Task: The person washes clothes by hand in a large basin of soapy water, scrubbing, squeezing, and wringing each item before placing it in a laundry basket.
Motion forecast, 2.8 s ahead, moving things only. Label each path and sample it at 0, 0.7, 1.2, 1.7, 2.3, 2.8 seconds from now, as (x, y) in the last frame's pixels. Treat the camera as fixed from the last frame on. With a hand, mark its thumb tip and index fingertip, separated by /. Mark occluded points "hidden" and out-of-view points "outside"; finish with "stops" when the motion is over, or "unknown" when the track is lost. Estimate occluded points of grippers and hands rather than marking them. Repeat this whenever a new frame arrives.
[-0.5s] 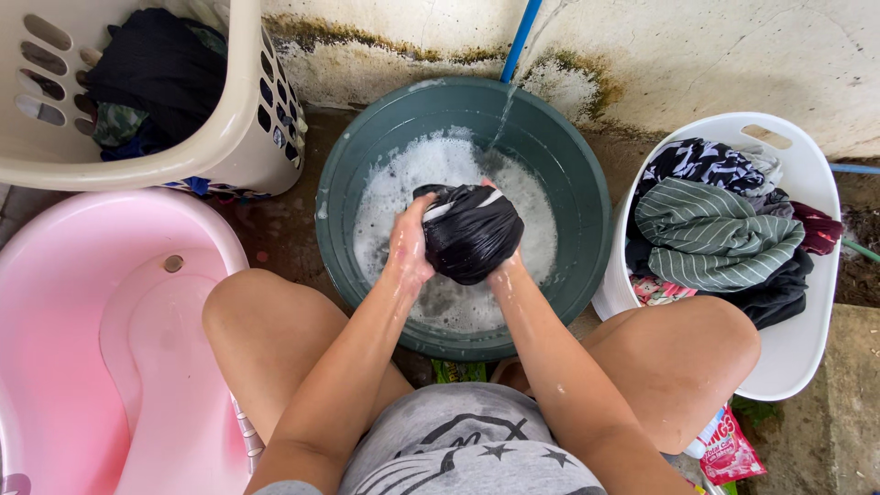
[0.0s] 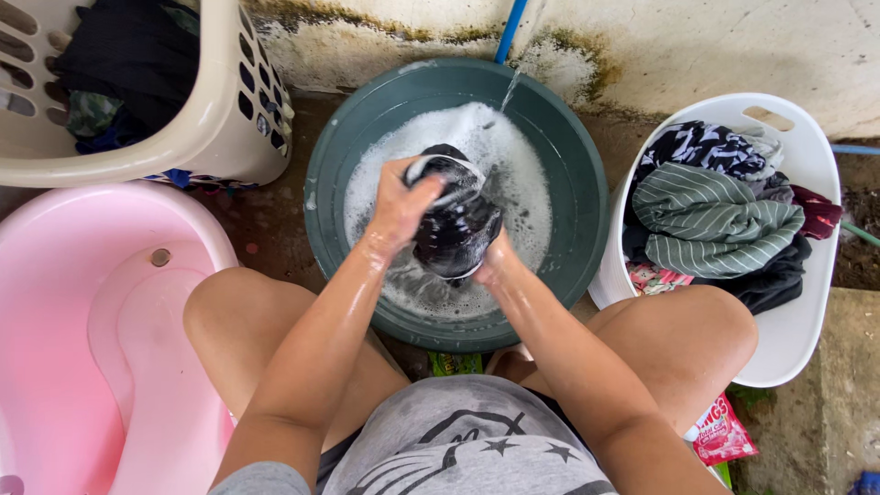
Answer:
wet black garment with white trim: (452, 216) (682, 198) (622, 237) stops
beige perforated laundry basket: (140, 88) (140, 88) (96, 87) (189, 141) (164, 169) (185, 124)
dry black garment: (135, 58) (135, 58) (135, 58) (135, 58) (135, 58) (190, 122)
left hand: (440, 180)/(448, 174) (478, 160)/(479, 157) (261, 123)/(207, 134) (307, 208)/(303, 188) (228, 246)/(192, 207) (225, 162)/(185, 139)
right hand: (473, 201)/(450, 206) (706, 225)/(700, 206) (377, 133)/(389, 110) (319, 167)/(344, 140) (295, 99)/(298, 61) (348, 188)/(331, 128)

